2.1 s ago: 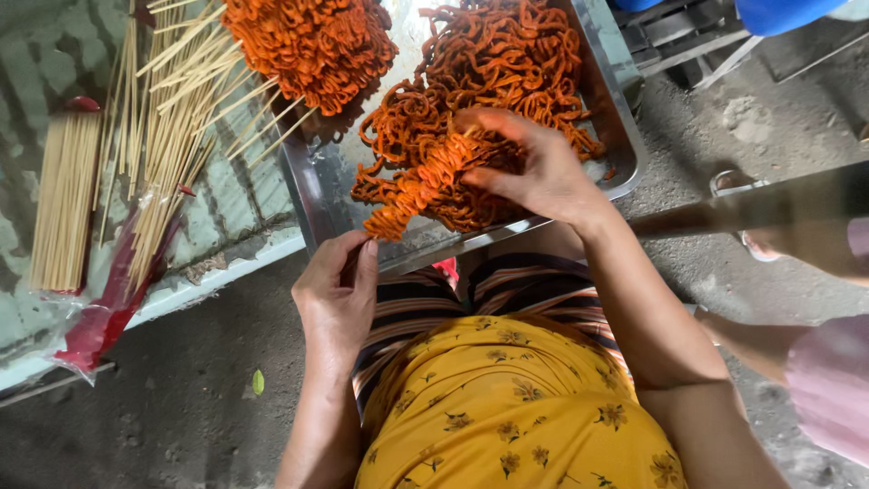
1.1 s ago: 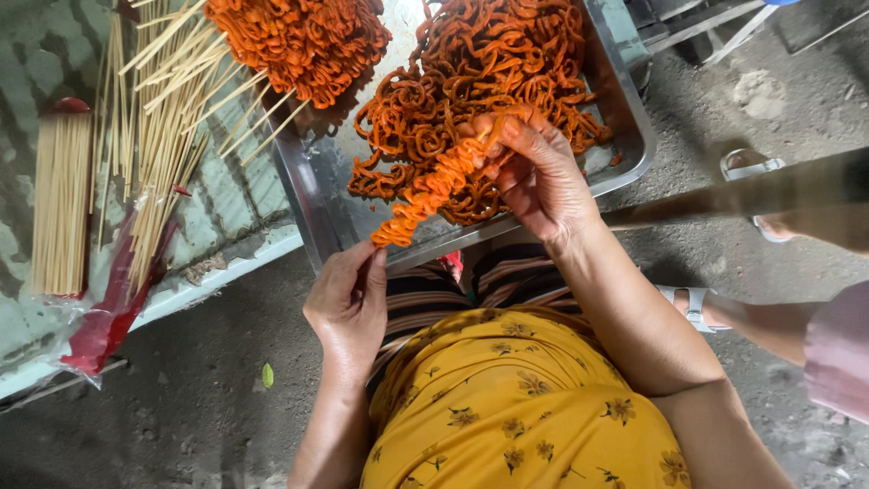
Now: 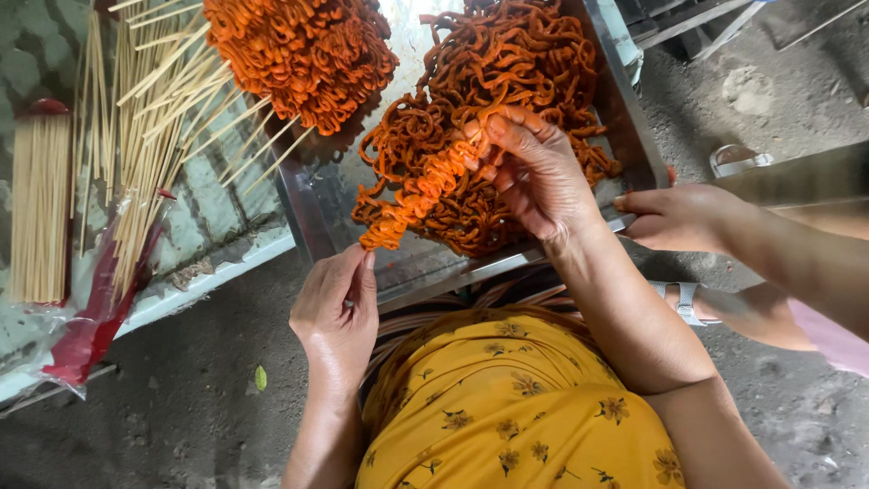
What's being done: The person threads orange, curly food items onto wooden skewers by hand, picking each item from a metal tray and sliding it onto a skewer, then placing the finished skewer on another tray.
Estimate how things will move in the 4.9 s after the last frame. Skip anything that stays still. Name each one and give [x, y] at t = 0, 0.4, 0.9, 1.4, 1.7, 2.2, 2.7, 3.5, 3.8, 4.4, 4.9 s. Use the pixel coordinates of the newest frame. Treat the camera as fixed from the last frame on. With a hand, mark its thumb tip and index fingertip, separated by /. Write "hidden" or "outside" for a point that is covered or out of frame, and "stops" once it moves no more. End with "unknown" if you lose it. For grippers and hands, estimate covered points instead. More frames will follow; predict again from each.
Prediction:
left hand: [369, 255]/[362, 248] [365, 276]/[357, 270] [368, 270]/[357, 262] [366, 270]/[356, 264] [362, 278]/[358, 268] [374, 280]/[368, 265] [371, 265]/[362, 261] [383, 271]/[376, 265] [380, 272]/[372, 264] [361, 277]/[358, 261] [368, 274]/[363, 264]
right hand: [500, 123]/[493, 117] [487, 135]/[485, 123] [507, 129]/[490, 121] [492, 139]/[487, 117] [493, 147]/[493, 122] [489, 150]/[487, 137] [516, 123]/[499, 102] [510, 131]/[508, 117] [501, 145]/[499, 127] [487, 154]/[482, 134] [498, 162]/[490, 152]

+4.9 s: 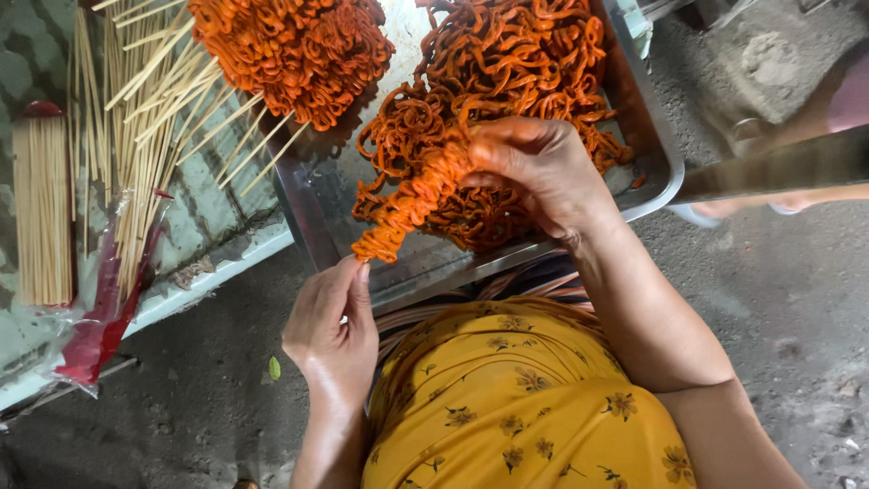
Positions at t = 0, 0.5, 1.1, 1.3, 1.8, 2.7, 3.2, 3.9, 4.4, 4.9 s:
skewer loaded with orange curly food: [414, 198] [420, 194] [421, 195] [418, 189] [420, 188] [415, 197] [422, 188] [420, 186] [425, 180] [431, 184]
left hand: [365, 268]/[360, 259] [363, 267]/[356, 256] [363, 265]/[354, 257] [359, 268]/[348, 258] [360, 266]/[351, 258] [358, 269]/[351, 259] [371, 268]/[364, 260] [375, 268]/[367, 258] [380, 262]/[372, 252] [383, 262]/[374, 255]
right hand: [494, 150]/[485, 139] [500, 120]/[482, 103] [500, 115]/[487, 111] [496, 121]/[491, 115] [505, 117]/[490, 113] [480, 145]/[474, 119] [481, 133]/[478, 103] [481, 137]/[466, 108] [507, 117]/[483, 111] [501, 122]/[497, 103]

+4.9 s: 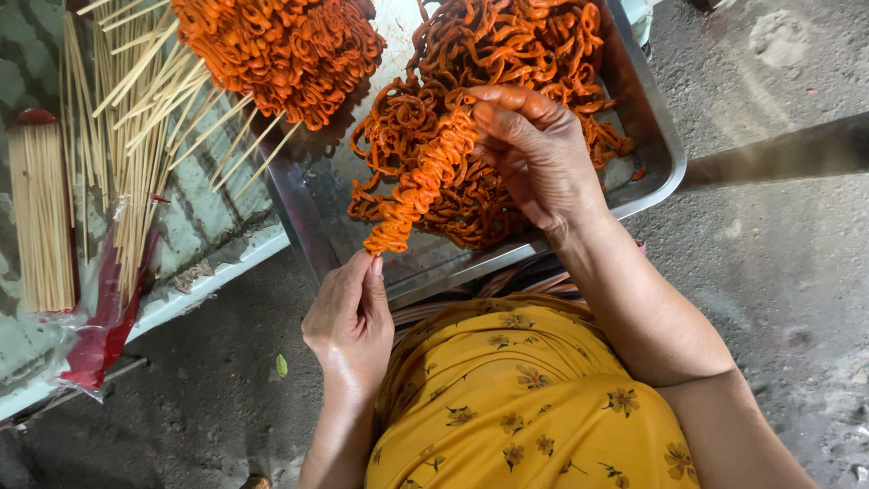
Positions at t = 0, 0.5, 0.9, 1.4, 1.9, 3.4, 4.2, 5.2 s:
right hand: [495, 114]/[489, 94] [484, 127]/[491, 103] [496, 112]/[503, 82] [488, 112]/[480, 85] [486, 119]/[476, 95] [496, 118]/[490, 93] [487, 120]/[492, 96] [494, 114]/[491, 104]

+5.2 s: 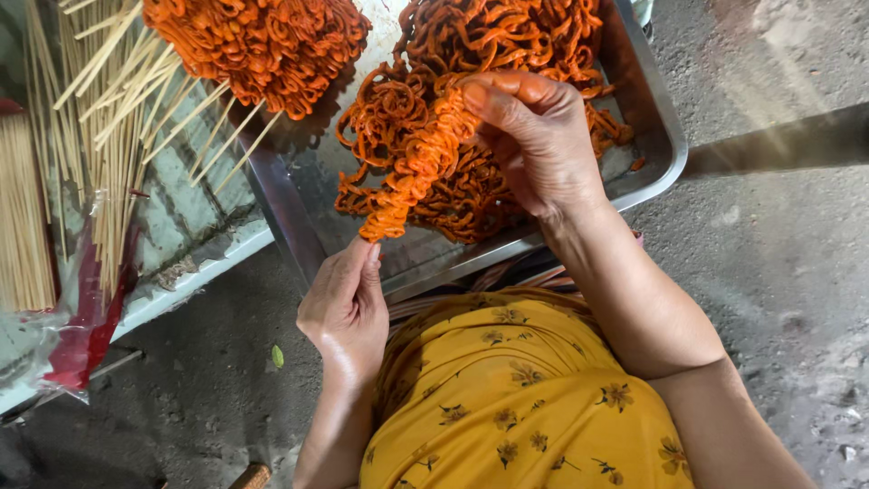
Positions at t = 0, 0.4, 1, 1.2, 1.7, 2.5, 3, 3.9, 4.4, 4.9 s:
skewer loaded with orange curly food: [422, 160] [421, 152] [415, 138] [419, 133] [421, 118] [332, 67] outside hidden hidden hidden
left hand: [375, 250]/[367, 234] [383, 242]/[377, 228] [379, 231]/[373, 216] [380, 227]/[372, 212] [382, 228]/[375, 215] [260, 186]/[266, 167] [156, 54]/[159, 31] unknown
right hand: [483, 95]/[480, 85] [502, 108]/[491, 66] [481, 106]/[470, 79] [426, 159]/[426, 115] [406, 185]/[401, 132] [447, 172]/[443, 132] [465, 163]/[460, 129] [441, 167]/[438, 136] [455, 161]/[457, 137] [463, 162]/[462, 139]

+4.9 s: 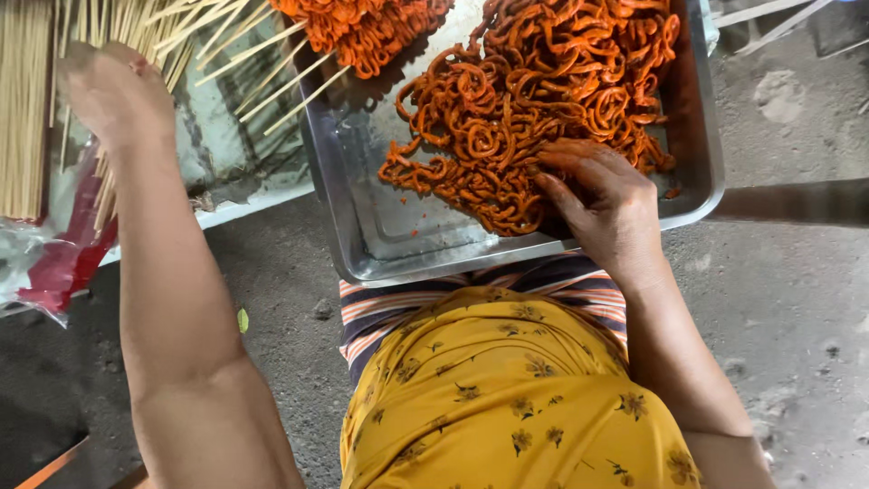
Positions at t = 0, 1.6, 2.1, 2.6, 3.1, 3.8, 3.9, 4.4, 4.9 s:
bare wooden skewer: hidden hidden [340, 370] [357, 311] [363, 294] [357, 292] stops
orange curly food strand: hidden hidden hidden hidden hidden [591, 85] [592, 97] [564, 111] [544, 118]
right hand: [544, 180]/[550, 158] [551, 165]/[559, 135] [442, 143]/[415, 94] [605, 171]/[597, 154] [517, 184]/[501, 161] [605, 93]/[591, 67] [608, 89]/[593, 64] [552, 100]/[532, 68] [558, 111]/[537, 92]

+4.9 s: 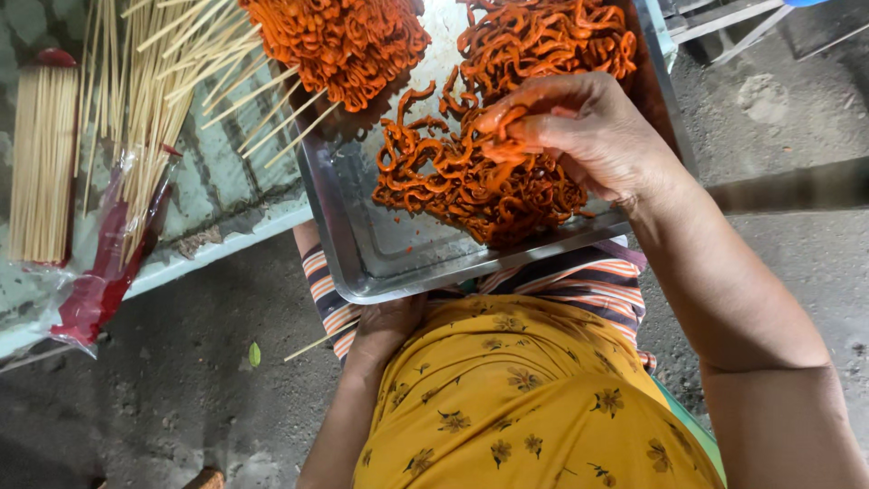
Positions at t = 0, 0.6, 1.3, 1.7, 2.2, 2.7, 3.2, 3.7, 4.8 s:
bare wooden skewer: [360, 319] [362, 320] [359, 324] [355, 325] [358, 328] [353, 361] [392, 313] [424, 281] [364, 304]
orange curly food strand: [505, 136] [526, 157] [516, 171] [523, 170] [603, 141] [586, 149] [532, 194] [521, 196] hidden
left hand: [424, 292]/[425, 273] [425, 289]/[422, 272] [421, 291]/[421, 273] [419, 289]/[417, 274] [421, 305]/[419, 285] [429, 343]/[432, 322] [421, 298]/[421, 271] [473, 239]/[468, 222] [401, 256]/[397, 247]
right hand: [516, 128]/[497, 114] [503, 148]/[500, 149] [502, 152]/[486, 143] [532, 152]/[503, 139] [582, 143]/[594, 120] [598, 139]/[579, 132] [532, 182]/[525, 160] [532, 182]/[520, 172] [535, 217]/[531, 189]

